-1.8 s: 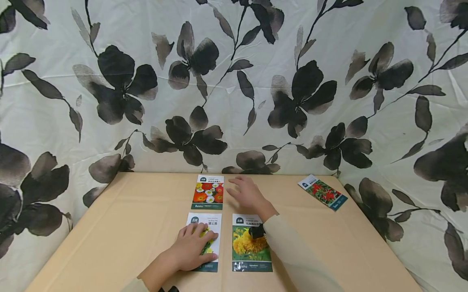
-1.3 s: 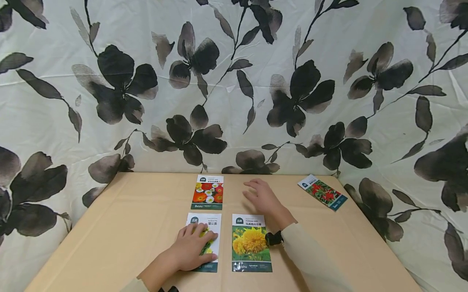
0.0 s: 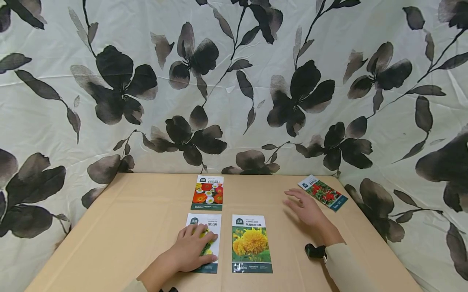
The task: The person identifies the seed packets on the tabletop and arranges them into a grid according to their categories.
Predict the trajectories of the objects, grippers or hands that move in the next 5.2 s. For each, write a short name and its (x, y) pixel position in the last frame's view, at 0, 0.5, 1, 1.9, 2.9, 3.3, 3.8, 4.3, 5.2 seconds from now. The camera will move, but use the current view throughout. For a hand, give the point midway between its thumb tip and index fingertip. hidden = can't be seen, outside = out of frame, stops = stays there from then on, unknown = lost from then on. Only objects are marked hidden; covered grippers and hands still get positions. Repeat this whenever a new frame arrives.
right hand: (285, 198) (300, 197) (313, 198) (318, 193) (316, 186) (314, 188) (313, 188) stops

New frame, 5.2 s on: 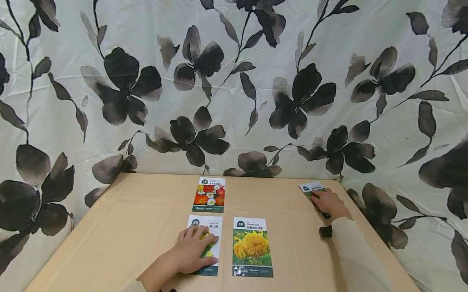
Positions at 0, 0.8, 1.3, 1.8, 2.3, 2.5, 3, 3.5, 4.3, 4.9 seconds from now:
seed packet with red flowers and green foliage: (320, 200) (321, 206) (319, 206) (318, 206) (317, 207) stops
right hand: (313, 196) (315, 203) (313, 203) (312, 203) (309, 204) (308, 205) (308, 205) (306, 204) (303, 203) (303, 203)

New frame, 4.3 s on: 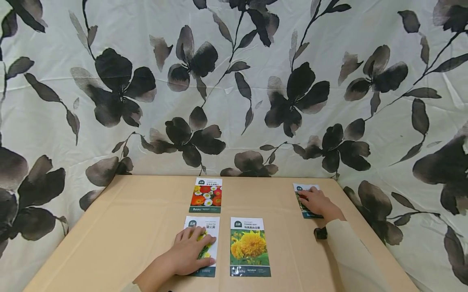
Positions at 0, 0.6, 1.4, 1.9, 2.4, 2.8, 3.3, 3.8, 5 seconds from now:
seed packet with red flowers and green foliage: (309, 200) (309, 201) (309, 200) (308, 202) (307, 202) (307, 202) (306, 202) (304, 202) (303, 207)
right hand: (299, 197) (298, 197) (296, 198) (296, 198) (295, 198) (295, 199) (294, 199) (292, 199) (291, 204)

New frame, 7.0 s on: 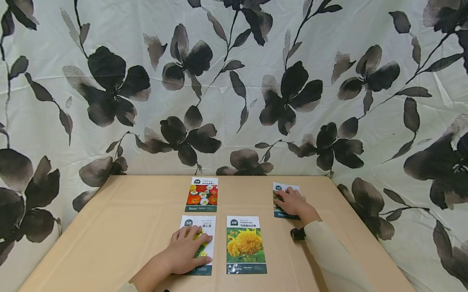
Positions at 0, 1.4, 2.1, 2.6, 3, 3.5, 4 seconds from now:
seed packet with red flowers and green foliage: (287, 200) (283, 200) (281, 200) (279, 199) (276, 198) stops
right hand: (274, 198) (270, 198) (268, 198) (265, 197) stops

